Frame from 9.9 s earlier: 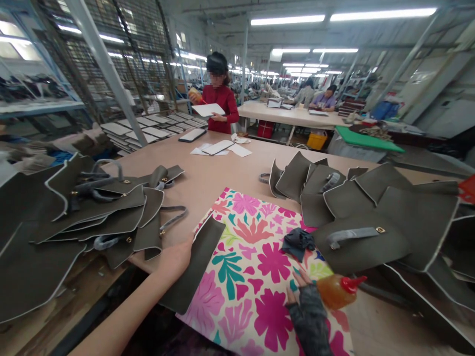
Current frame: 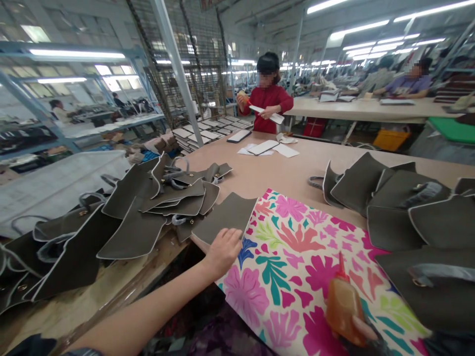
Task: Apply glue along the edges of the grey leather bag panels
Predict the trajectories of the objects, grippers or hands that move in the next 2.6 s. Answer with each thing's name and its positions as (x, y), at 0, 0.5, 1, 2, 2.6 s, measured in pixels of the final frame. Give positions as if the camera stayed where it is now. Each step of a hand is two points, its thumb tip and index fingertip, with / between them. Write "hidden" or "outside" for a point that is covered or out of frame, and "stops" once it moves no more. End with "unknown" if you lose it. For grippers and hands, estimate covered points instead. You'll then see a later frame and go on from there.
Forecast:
grey leather bag panel: (225, 222) (273, 253) stops
amber glue bottle with red nozzle: hidden hidden (340, 298) (327, 272) (329, 270)
left hand: (238, 246)/(240, 247) (269, 293)/(270, 291) (283, 264)/(277, 259) (275, 254)/(276, 260) (276, 255)/(277, 260)

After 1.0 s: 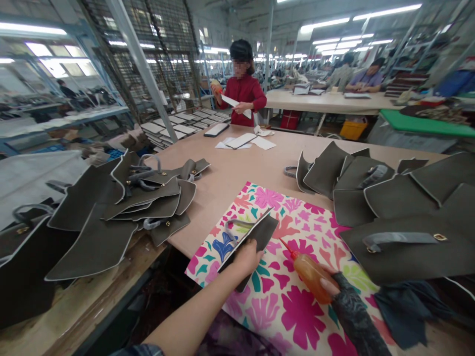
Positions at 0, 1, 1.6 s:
amber glue bottle with red nozzle: (312, 275) (300, 254) (302, 252)
left hand: (262, 253)/(257, 249) (255, 245)/(256, 250) (255, 245)/(257, 250)
right hand: (322, 278)/(321, 268) (310, 248)/(307, 249) (310, 245)/(307, 248)

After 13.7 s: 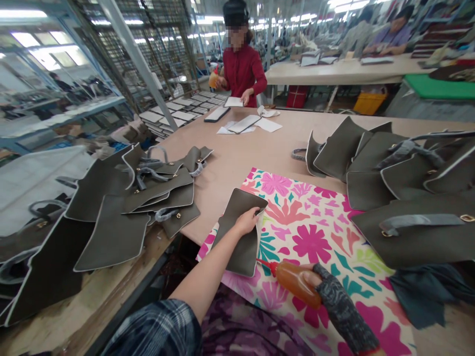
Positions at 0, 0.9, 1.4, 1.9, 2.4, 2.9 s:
grey leather bag panel: (240, 231) (238, 228) (239, 226) (247, 228) (250, 226) (245, 221)
amber glue bottle with red nozzle: (295, 281) (333, 274) (329, 271) stops
left hand: (257, 216)/(259, 208) (257, 231)/(260, 222) (255, 237)/(260, 234) (234, 219)/(238, 204) (248, 231)/(254, 221) (232, 221)/(243, 208)
right hand: (306, 271)/(303, 272) (344, 270)/(328, 263) stops

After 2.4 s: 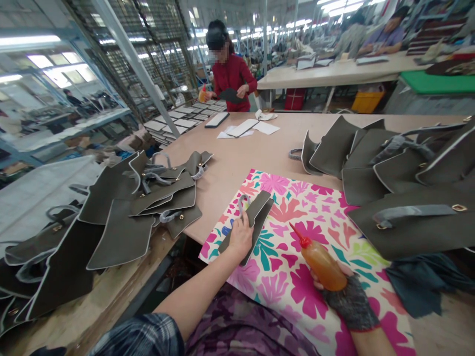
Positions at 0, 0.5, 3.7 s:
grey leather bag panel: (249, 225) (245, 220) (232, 219)
amber glue bottle with red nozzle: (321, 264) (322, 264) (329, 251)
dark wiping cloth: (423, 282) (423, 282) (254, 259)
left hand: (248, 229)/(254, 220) (232, 220)/(242, 208) (214, 229)/(224, 214)
right hand: (336, 263)/(322, 260) (337, 263)/(323, 258) (258, 258)/(254, 254)

